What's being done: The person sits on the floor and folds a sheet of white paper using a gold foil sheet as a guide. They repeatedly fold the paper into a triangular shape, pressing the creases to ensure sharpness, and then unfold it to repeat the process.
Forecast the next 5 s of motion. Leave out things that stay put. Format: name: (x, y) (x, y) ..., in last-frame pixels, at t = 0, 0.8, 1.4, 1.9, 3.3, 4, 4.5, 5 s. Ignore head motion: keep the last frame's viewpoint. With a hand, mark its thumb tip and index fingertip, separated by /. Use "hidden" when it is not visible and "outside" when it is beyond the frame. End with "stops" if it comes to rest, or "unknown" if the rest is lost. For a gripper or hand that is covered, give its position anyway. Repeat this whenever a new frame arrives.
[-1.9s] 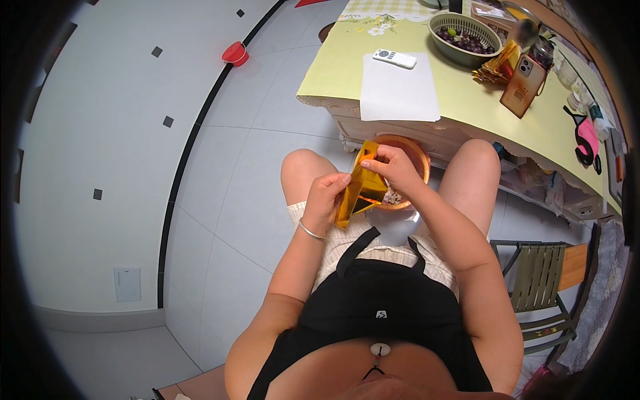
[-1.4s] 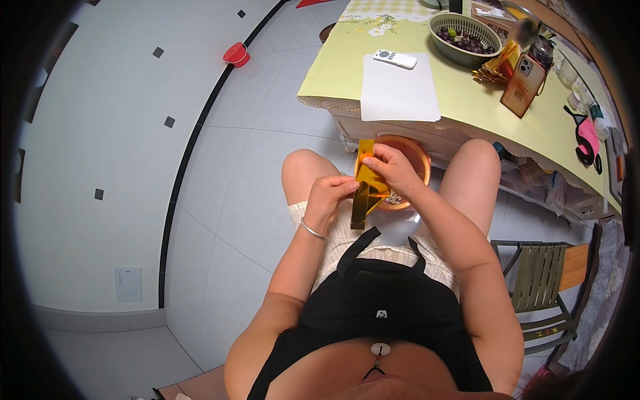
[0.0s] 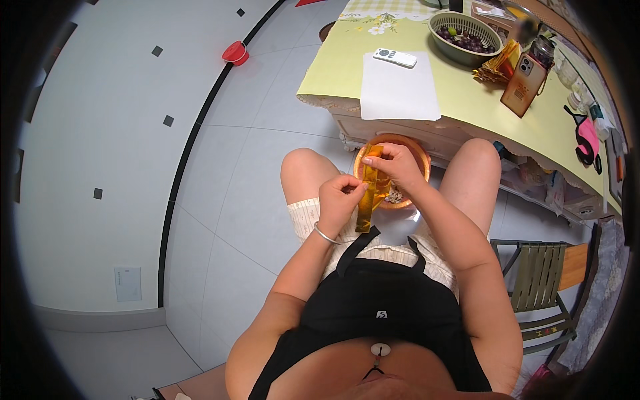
gold foil paper triangle: (371, 187) (370, 186) (379, 170) (383, 162) (364, 195) stops
left hand: (365, 185)/(363, 187) (363, 182)/(361, 182) (363, 188)/(362, 186) (358, 190)/(356, 187) (358, 187)/(362, 188) (348, 175)/(347, 169) (340, 171)/(342, 166) (336, 167)/(341, 168)
right hand: (365, 160)/(367, 161) (364, 171)/(365, 165) (377, 148)/(380, 146) (382, 142)/(384, 139) (358, 174)/(357, 168) (357, 179)/(357, 173) (357, 177)/(352, 170) (359, 181)/(353, 176)

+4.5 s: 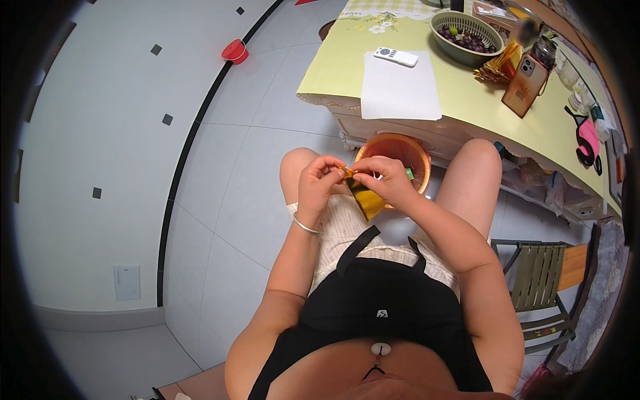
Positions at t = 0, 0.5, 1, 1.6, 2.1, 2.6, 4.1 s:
gold foil paper triangle: (364, 196) (364, 197) (364, 192) (371, 202) (373, 187) (377, 182) (383, 163)
left hand: (340, 171)/(342, 165) (336, 167)/(341, 168) (346, 174)/(349, 172) (350, 176)/(349, 175) (362, 182)/(363, 181) (362, 185)/(362, 186) (344, 192)/(350, 180)
right hand: (357, 177)/(353, 170) (359, 181)/(353, 176) (357, 177)/(356, 174) (357, 179)/(357, 176) (369, 155)/(370, 157) (375, 148)/(376, 151) (398, 129)/(396, 132)

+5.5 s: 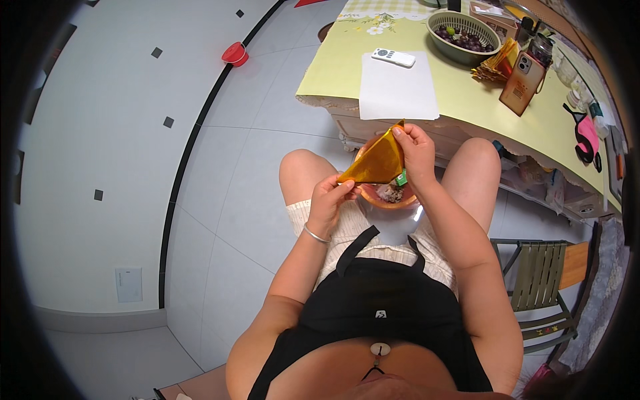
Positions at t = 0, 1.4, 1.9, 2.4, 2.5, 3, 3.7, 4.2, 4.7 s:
gold foil paper triangle: (379, 162) (379, 164) (376, 163) (374, 166) (374, 166) (368, 164) (363, 163) stops
left hand: (349, 183)/(354, 178) (343, 192)/(353, 181) (344, 185)/(348, 176) (344, 185)/(347, 179) (343, 185)/(346, 181) (334, 178)/(337, 176) (328, 173)/(334, 169) stops
right hand: (395, 130)/(393, 131) (393, 131)/(391, 133) (390, 133)/(389, 135) (387, 134)/(386, 137) (387, 134)/(386, 137) (385, 138)/(386, 141) (389, 135)/(383, 139) (388, 138)/(384, 141) (385, 141)/(381, 141)

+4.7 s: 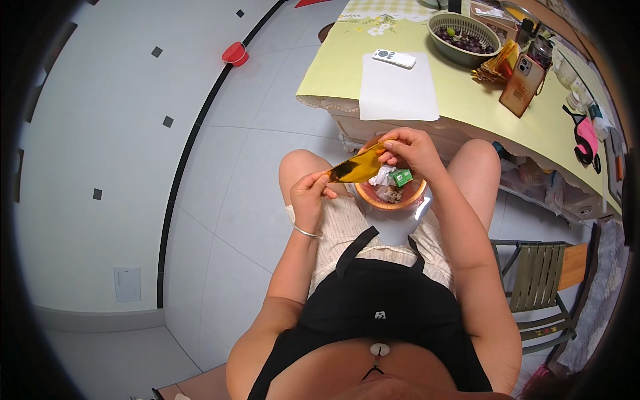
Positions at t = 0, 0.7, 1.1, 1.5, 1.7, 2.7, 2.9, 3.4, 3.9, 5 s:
gold foil paper triangle: (359, 166) (358, 170) (358, 173) (360, 172) (362, 172) (368, 173) (369, 171) (363, 167) (362, 166) (381, 137)
left hand: (325, 176)/(329, 172) (333, 179)/(334, 174) (344, 175)/(343, 170) (349, 170)/(348, 165) (354, 167)/(353, 163) (365, 164)/(363, 162) (361, 167)/(359, 164) (322, 166)/(330, 164) (328, 173)/(330, 167) (346, 152)/(347, 150)
right hand: (385, 142)/(381, 142) (381, 148)/(379, 148) (374, 155)/(372, 155) unknown

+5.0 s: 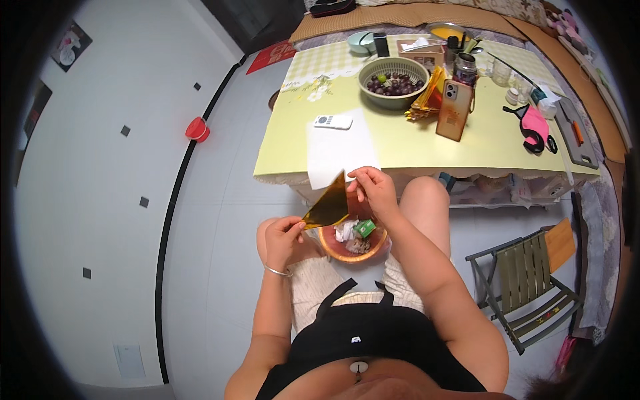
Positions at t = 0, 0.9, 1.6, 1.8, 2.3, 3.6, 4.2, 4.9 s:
gold foil paper triangle: (329, 205) (431, 79) (434, 87) (434, 86) (426, 97) stops
left hand: (304, 223)/(304, 220) (414, 93)/(412, 95) (428, 105)/(417, 107) (426, 104)/(414, 107) (349, 181)/(343, 166) (342, 187)/(338, 176) (334, 167)/(330, 167) (316, 157)/(306, 145)
right hand: (357, 173)/(351, 177) (420, 150)/(410, 150) (418, 150)/(409, 151) (415, 150)/(406, 152) (401, 153)/(395, 155) (356, 133)/(353, 123) (371, 153)/(369, 150) (368, 141)/(370, 131)

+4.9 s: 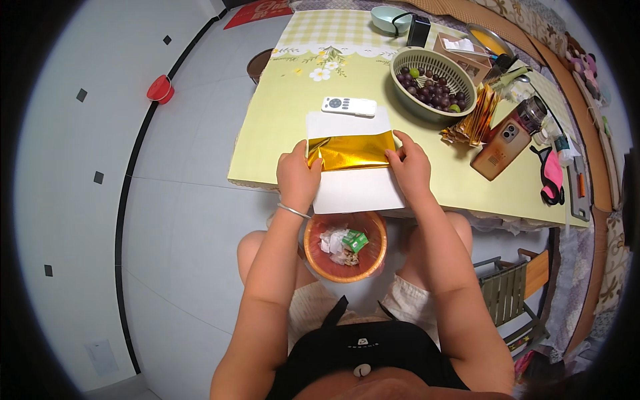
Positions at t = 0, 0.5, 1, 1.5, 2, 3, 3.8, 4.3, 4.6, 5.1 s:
white-backed gold foil sheet: (350, 152) (350, 151) (354, 152) (353, 152) (351, 152) (352, 155) (355, 162) (354, 163) (354, 162) (359, 162)
left hand: (317, 161)/(305, 143) (315, 163)/(309, 148) (342, 182)/(346, 159) (349, 206)/(337, 159) (313, 153)/(310, 134) (309, 154)/(310, 156) (312, 169)/(303, 170) (312, 170)/(304, 170) (313, 169)/(305, 168) (324, 167)/(341, 152)
right hand: (389, 153)/(393, 140) (388, 153)/(388, 150) (388, 154)/(389, 152) (354, 201)/(366, 158) (385, 159)/(384, 148) (390, 144)/(388, 149) (390, 160)/(395, 167) stops

